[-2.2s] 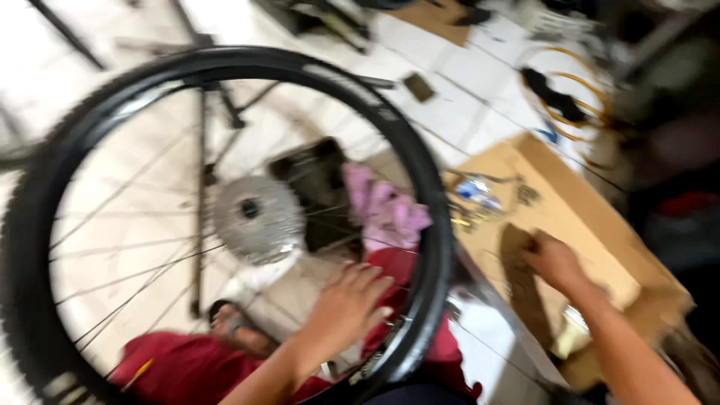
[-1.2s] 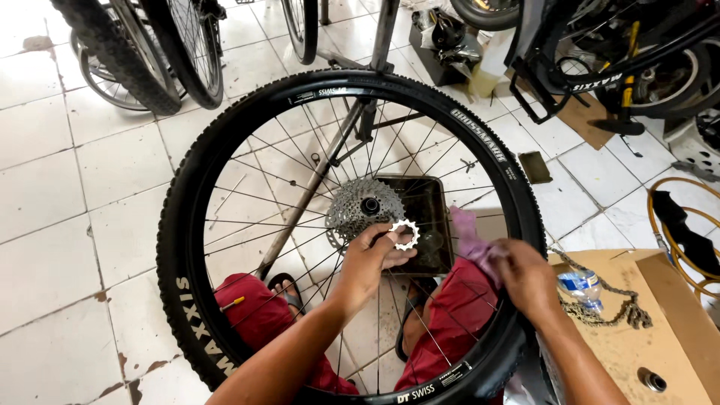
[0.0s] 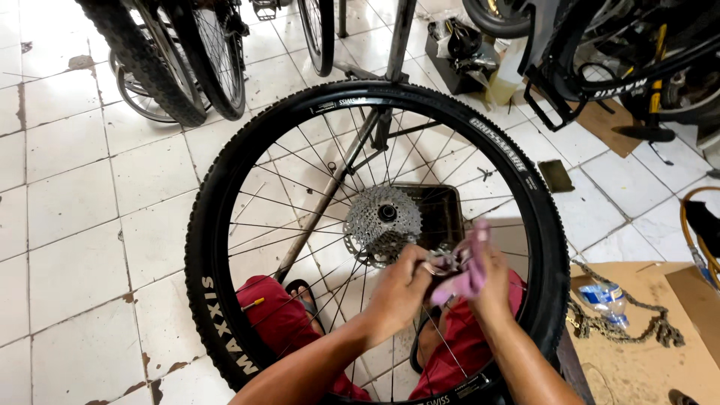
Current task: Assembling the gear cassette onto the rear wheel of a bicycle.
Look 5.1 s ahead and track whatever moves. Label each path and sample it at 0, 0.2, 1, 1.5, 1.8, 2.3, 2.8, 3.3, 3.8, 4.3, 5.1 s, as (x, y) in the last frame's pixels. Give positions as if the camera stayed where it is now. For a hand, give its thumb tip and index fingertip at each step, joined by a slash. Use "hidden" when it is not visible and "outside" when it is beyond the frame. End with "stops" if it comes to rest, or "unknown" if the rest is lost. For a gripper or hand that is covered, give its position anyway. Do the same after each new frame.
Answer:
small silver sprocket: (441, 264) (439, 262) (429, 250) (423, 241) (424, 244) (427, 249) (429, 253) (425, 252) (419, 249) (422, 265) (434, 267)
pink cloth rag: (465, 270) (433, 273) (432, 282) (457, 269) (444, 286) (443, 289) (461, 276) (448, 253) (442, 266) (439, 277) (440, 300)
left hand: (429, 263)/(431, 266) (421, 258)/(424, 260) (426, 251)/(435, 242) (423, 255)/(426, 224) (434, 268)/(442, 237) (437, 273)/(446, 241) (423, 254)/(439, 229) (416, 250)/(429, 241) (412, 241)/(414, 230) (423, 258)/(427, 245) (447, 281)/(447, 250)
right hand: (475, 236)/(455, 244) (438, 262)/(441, 250) (427, 275)/(428, 263) (460, 249)/(457, 245) (435, 255)/(434, 253) (446, 259)/(444, 257) (478, 248)/(458, 243) (441, 250)/(447, 236) (445, 255)/(438, 245) (432, 275)/(433, 271) (437, 281)/(441, 280)

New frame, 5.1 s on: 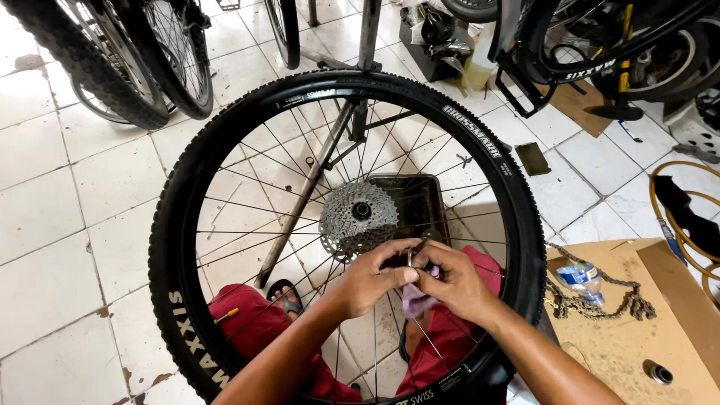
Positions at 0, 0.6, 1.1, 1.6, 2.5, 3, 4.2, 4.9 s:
small silver sprocket: (409, 260) (400, 252) (383, 232) (363, 223) (347, 214) (358, 214) (362, 218) (358, 207)
pink cloth rag: (417, 292) (420, 274) (418, 238) (473, 216) hidden hidden (446, 382) (446, 382)
left hand: (421, 275)/(421, 242) (384, 235)/(398, 242) (378, 236)/(380, 240) (355, 222)/(359, 230) (345, 206)/(351, 210) (346, 212)/(351, 208) (350, 209)/(355, 200) (356, 223)/(347, 196)
right hand: (413, 274)/(418, 272) (411, 269)/(418, 246) (448, 205)/(436, 210) (507, 191)/(493, 188) outside (393, 245)/(388, 229) (374, 229)/(378, 213) (368, 219)/(376, 204)

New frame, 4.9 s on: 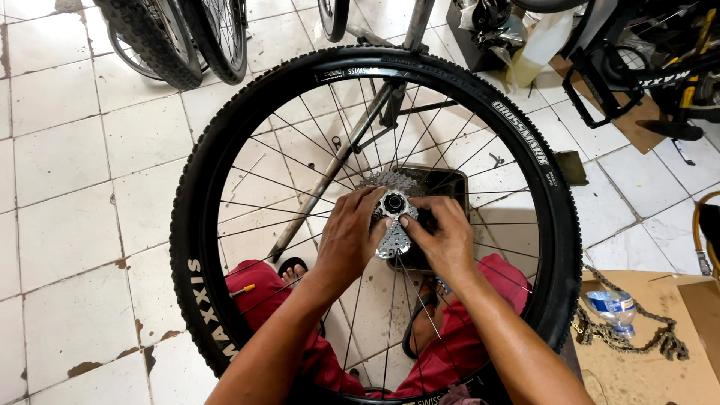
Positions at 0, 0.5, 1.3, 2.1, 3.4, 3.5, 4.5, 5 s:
left hand: (390, 221)/(384, 191) (389, 221)/(382, 192) (399, 224)/(386, 189) (405, 223)/(394, 190) (407, 221)/(391, 191) (406, 221)/(390, 190) (404, 225)/(389, 189) (437, 268)/(430, 262)
right hand: (403, 218)/(413, 204) (403, 219)/(412, 204) (409, 216)/(413, 202) (438, 214)/(437, 226) (435, 210)/(431, 219) (435, 211)/(430, 220) (433, 212)/(432, 216) (472, 218)/(471, 214)

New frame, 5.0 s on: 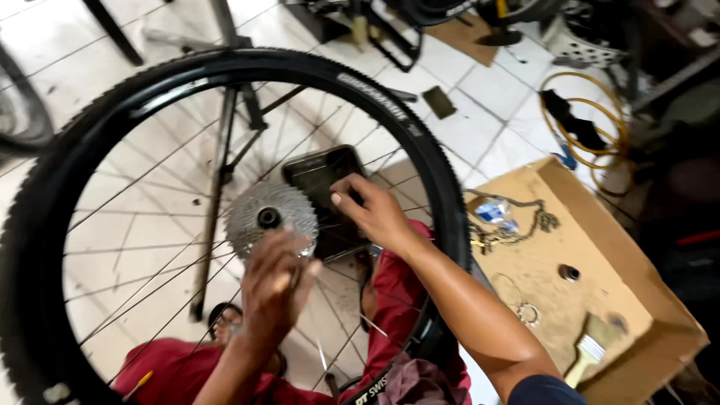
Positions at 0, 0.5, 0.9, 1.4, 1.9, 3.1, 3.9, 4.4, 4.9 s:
small silver sprocket: (526, 314) (526, 314) (526, 314) (539, 276) (360, 270) (280, 229) (319, 251) (290, 237) (275, 251)
pink cloth rag: (414, 384) (414, 384) (414, 384) (440, 396) (369, 262) (295, 267) (325, 218) (359, 211) (422, 235)
left hand: (317, 265)/(308, 263) (375, 302)/(373, 294) (368, 299)/(370, 289) outside/(440, 367) (344, 265)/(357, 257) (278, 237)/(279, 234) (310, 262)/(311, 275) (286, 251)/(297, 239) (257, 245)/(272, 241)
right hand: (338, 199)/(337, 194) (628, 271)/(630, 276) (546, 319)/(552, 311) (545, 286)/(538, 272) (375, 286)/(370, 255) (289, 226)/(284, 220) (320, 185)/(318, 197) (368, 176)/(355, 189) (399, 218)/(401, 211)

